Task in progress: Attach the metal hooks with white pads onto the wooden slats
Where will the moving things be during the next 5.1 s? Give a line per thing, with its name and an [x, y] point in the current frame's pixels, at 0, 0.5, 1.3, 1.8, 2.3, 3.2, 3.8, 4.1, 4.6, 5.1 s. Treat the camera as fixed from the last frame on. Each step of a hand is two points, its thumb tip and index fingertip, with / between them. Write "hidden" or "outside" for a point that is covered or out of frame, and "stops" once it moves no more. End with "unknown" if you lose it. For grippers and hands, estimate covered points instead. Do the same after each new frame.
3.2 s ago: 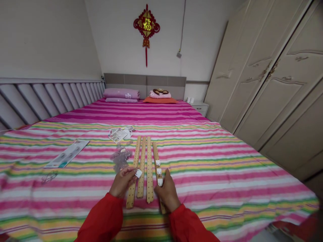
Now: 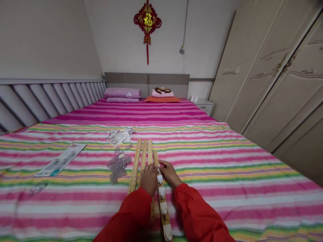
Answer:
wooden slat with white hooks: [163, 198] [163, 198] [162, 190] [162, 191] [163, 203] stops
metal hook with white pad: [122, 155] [122, 155] [122, 155] [114, 151] [136, 166] [157, 184] [158, 161] stops
left hand: [155, 173]/[158, 167] [153, 175]/[159, 167] [120, 156]/[118, 158] [116, 153]/[114, 156] [135, 169]/[134, 167] [157, 178]/[156, 179] [160, 161]/[157, 158] [158, 161]/[157, 159] [157, 162]/[158, 161] [157, 162]/[158, 162]
right hand: [158, 167]/[157, 161] [158, 168]/[158, 163] [159, 187]/[160, 174] [160, 186]/[162, 170] [159, 177]/[160, 165] [159, 178]/[160, 177] [159, 159]/[160, 159] stops

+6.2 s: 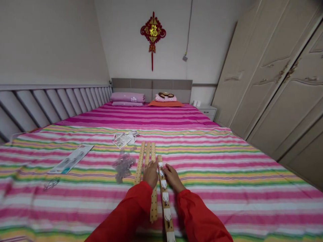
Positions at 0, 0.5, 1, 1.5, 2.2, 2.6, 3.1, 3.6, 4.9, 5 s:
left hand: [153, 171]/[160, 160] [157, 178]/[158, 162] [152, 181]/[158, 167] [123, 172]/[123, 163] [114, 160]/[115, 159] [109, 156]/[109, 156] [113, 159]/[110, 160] [113, 163]/[113, 164] [147, 172]/[147, 169] [149, 173]/[148, 169]
right hand: [163, 167]/[163, 163] [160, 178]/[163, 169] unknown

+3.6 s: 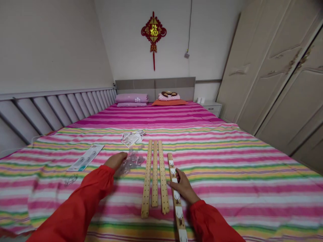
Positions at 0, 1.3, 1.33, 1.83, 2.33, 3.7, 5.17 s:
metal hook with clear pad: hidden [161, 166] [162, 166] [173, 167] [171, 155] [169, 156] [203, 147]
left hand: [124, 160]/[124, 161] [157, 168]/[156, 165] [159, 168]/[158, 165] [172, 166]/[168, 162] [164, 157]/[168, 154] [167, 160]/[170, 158] [161, 171]/[161, 164]
right hand: [169, 181]/[174, 168] [168, 168]/[166, 167] [168, 168]/[167, 167] [175, 163]/[174, 161] [174, 153]/[175, 153] [170, 156]/[169, 153] [186, 177]/[183, 177]

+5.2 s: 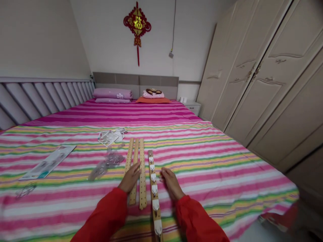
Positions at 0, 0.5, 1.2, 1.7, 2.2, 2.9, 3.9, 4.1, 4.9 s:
wooden slat with white hooks: [155, 196] [155, 196] [177, 177] [192, 174] stops
metal hook with clear pad: hidden hidden hidden hidden hidden hidden [110, 164] [110, 165] [143, 197]
left hand: [140, 169]/[141, 162] [116, 180]/[117, 177] [116, 181]/[118, 178] [116, 182]/[118, 180] [115, 183]/[118, 180] [115, 182]/[117, 179] [112, 164]/[111, 164] [112, 164]/[110, 165] [137, 202]/[143, 198]
right hand: [164, 172]/[162, 173] outside/[157, 233] [188, 212]/[183, 204] [200, 201]/[197, 195] [172, 209]/[173, 216] [148, 204]/[148, 213] [158, 200]/[157, 206] [157, 198]/[156, 202] [145, 200]/[145, 201]

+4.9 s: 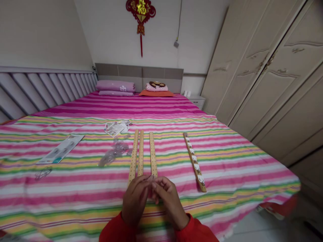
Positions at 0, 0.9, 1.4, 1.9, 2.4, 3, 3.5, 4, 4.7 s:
perforated wooden slat: [153, 160] [153, 160] [153, 160] [153, 160] [153, 160] [153, 160] [155, 164] [155, 166] [157, 166]
metal hook with clear pad: [151, 181] [156, 184] [157, 183] [156, 184] [156, 186] [156, 186] [158, 191] [160, 191] [162, 191]
left hand: [146, 185]/[151, 182] [150, 187]/[150, 185] [156, 186]/[153, 183] [154, 188]/[153, 187] [153, 188]/[153, 189] [156, 186]/[155, 191] [158, 186]/[156, 192] [164, 180]/[156, 186] [154, 175]/[152, 181]
right hand: [153, 183]/[153, 184] [161, 184]/[161, 186] [161, 177]/[161, 176] [158, 178]/[158, 177] [157, 178]/[157, 177] [157, 178]/[157, 179] [160, 187]/[159, 192] [159, 192]/[159, 195] [163, 191]/[162, 193]

